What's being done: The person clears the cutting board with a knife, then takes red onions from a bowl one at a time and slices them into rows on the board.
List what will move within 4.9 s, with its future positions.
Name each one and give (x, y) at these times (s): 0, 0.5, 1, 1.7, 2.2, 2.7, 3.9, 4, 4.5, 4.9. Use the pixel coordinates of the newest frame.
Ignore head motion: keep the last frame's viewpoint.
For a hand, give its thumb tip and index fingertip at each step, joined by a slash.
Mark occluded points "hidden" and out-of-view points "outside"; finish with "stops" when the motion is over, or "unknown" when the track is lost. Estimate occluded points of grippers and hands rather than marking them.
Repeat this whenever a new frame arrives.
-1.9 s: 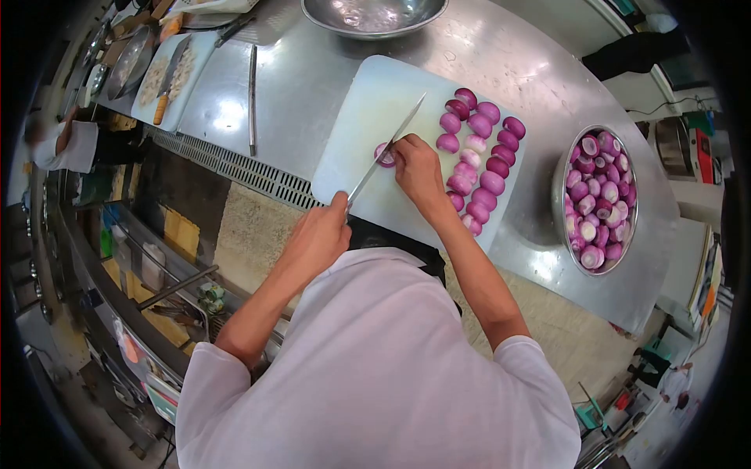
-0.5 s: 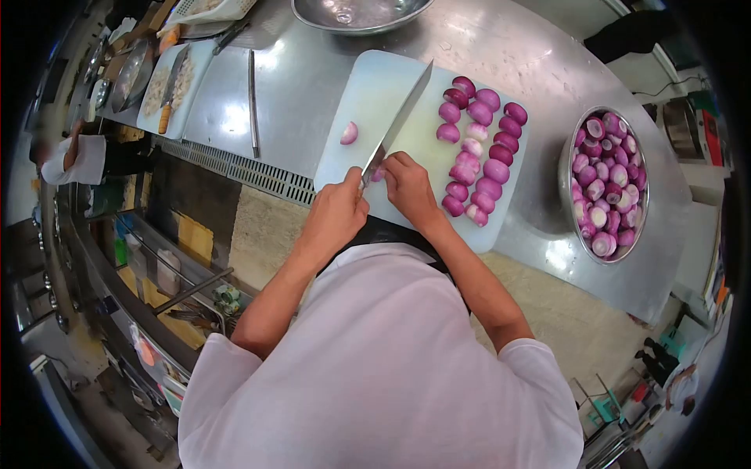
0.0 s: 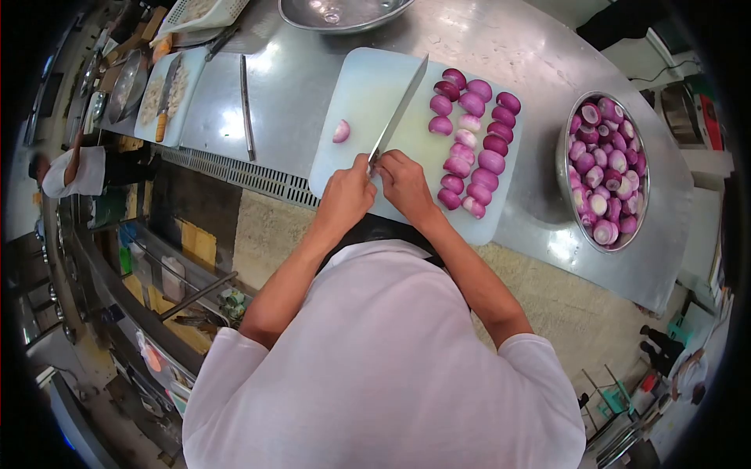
large kitchen knife: (398, 114) (329, 96) (300, 99) (381, 113) (391, 104) (394, 113) (364, 104) (364, 104) (360, 103) (364, 128)
red onion half: (377, 168) (406, 154) (434, 142) stops
red onion half: (341, 131) (341, 131) (343, 138) (371, 164) (376, 164) (379, 164) (435, 159) stops
red onion half: hidden hidden hidden hidden hidden hidden (579, 197) (581, 197) (378, 143) (379, 144)
left hand: (368, 181)/(362, 168) (312, 175)/(307, 158) (293, 177)/(289, 163) (354, 183)/(348, 169) (368, 176)/(362, 159) (369, 185)/(363, 171) (341, 171)/(335, 160) (341, 170)/(336, 158) (337, 173)/(332, 160) (327, 203)/(321, 188)
right hand: (386, 166)/(383, 165) (404, 158)/(396, 145) (346, 141)/(343, 122) (384, 157)/(380, 155) (386, 158)/(383, 156) (391, 159)/(387, 159) (579, 201)/(585, 186) (581, 199)/(588, 182) (377, 142)/(383, 124) (389, 137)/(389, 132)

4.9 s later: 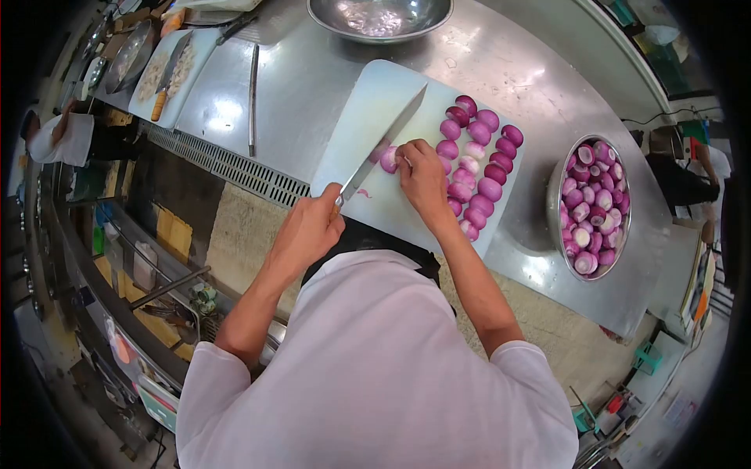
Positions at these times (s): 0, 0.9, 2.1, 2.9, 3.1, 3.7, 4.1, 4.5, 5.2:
large kitchen knife: (384, 143) (388, 129) (413, 129) (367, 105) (367, 106) (405, 114) (409, 122) (417, 123) (380, 109)
red onion half: (390, 159) (381, 174) (388, 175) hidden hidden hidden hidden hidden (429, 195)
red onion half: (377, 151) (377, 151) (377, 151) (376, 147) (382, 156) (382, 167) (383, 169) (388, 169) (409, 195)
left hand: (336, 212)/(332, 197) (351, 192)/(346, 178) (378, 194)/(373, 181) (339, 168)/(333, 159) (339, 172)/(336, 158) (371, 178)/(365, 163) (371, 187)/(368, 174) (379, 185)/(376, 170) (350, 175)/(345, 161)
right hand: (401, 154)/(402, 149) (390, 174)/(385, 159) (404, 171)/(399, 168) (385, 168)/(384, 148) (380, 161)/(384, 141) (397, 161)/(391, 157) (398, 161)/(395, 159) (399, 164)/(397, 163) (410, 224)/(406, 216)

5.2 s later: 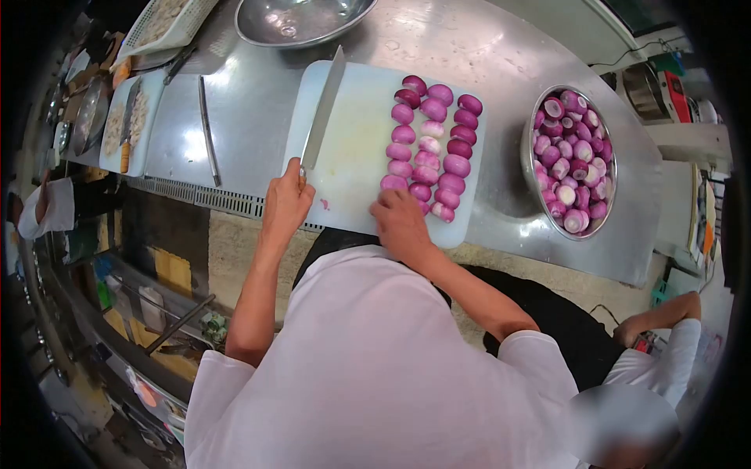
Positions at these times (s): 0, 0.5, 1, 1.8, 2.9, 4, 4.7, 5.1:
large kitchen knife: (323, 113) (324, 111) (323, 109) (327, 109) (361, 106) (338, 119) (349, 115) (357, 112)
red onion half: (374, 190) (392, 205) stops
red onion half: hidden hidden (567, 167) (354, 162) (348, 155) (327, 168) (332, 171) (337, 170)
left hand: (308, 185)/(301, 172) (305, 182)/(303, 170) (307, 183)/(302, 165) (311, 181)/(302, 168) (333, 177)/(327, 167) (315, 195)/(307, 183) (323, 192)/(318, 177) (331, 189)/(327, 173)
right hand: (379, 219)/(374, 212) (551, 145)/(563, 142) (563, 161)/(575, 156) (361, 168)/(358, 148) (356, 150)/(353, 143) (345, 157)/(339, 154) (345, 160)/(341, 157) (349, 161)/(346, 161)

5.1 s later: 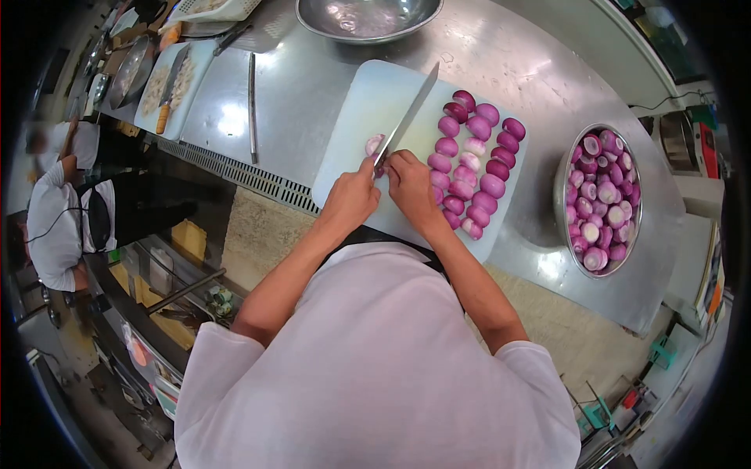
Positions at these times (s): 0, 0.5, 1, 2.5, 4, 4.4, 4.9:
large kitchen knife: (407, 117) (361, 107) (359, 109) (397, 117) (337, 132) (343, 135) (360, 112)
empty steel bowl: (368, 14) (368, 14) (368, 14) (368, 14) outside outside outside
red onion half: (380, 170) (386, 156) (437, 92) stops
pale red onion half: (374, 145) (374, 145) (374, 145) (375, 167) (390, 134) (391, 130) (372, 118)
left hand: (370, 187)/(368, 171) (335, 172)/(330, 160) (334, 176)/(329, 166) (365, 183)/(360, 168) (312, 183)/(306, 187) (321, 188)/(318, 174) (331, 157)/(330, 148)
right hand: (391, 163)/(389, 162) (391, 155)/(390, 145) (388, 123)/(387, 111) (387, 163)/(382, 159) (403, 30)/(406, 25) (402, 122)/(401, 110) (388, 120)/(381, 112)

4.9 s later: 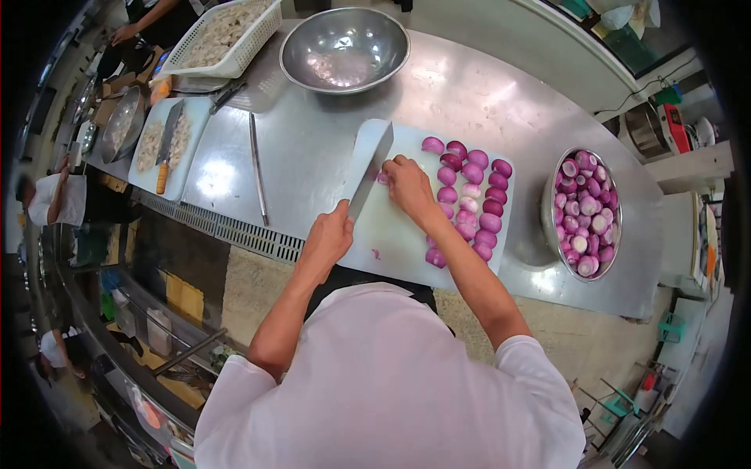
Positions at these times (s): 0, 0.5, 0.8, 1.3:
left hand: (349, 216)/(345, 207) (344, 227)/(342, 218) stops

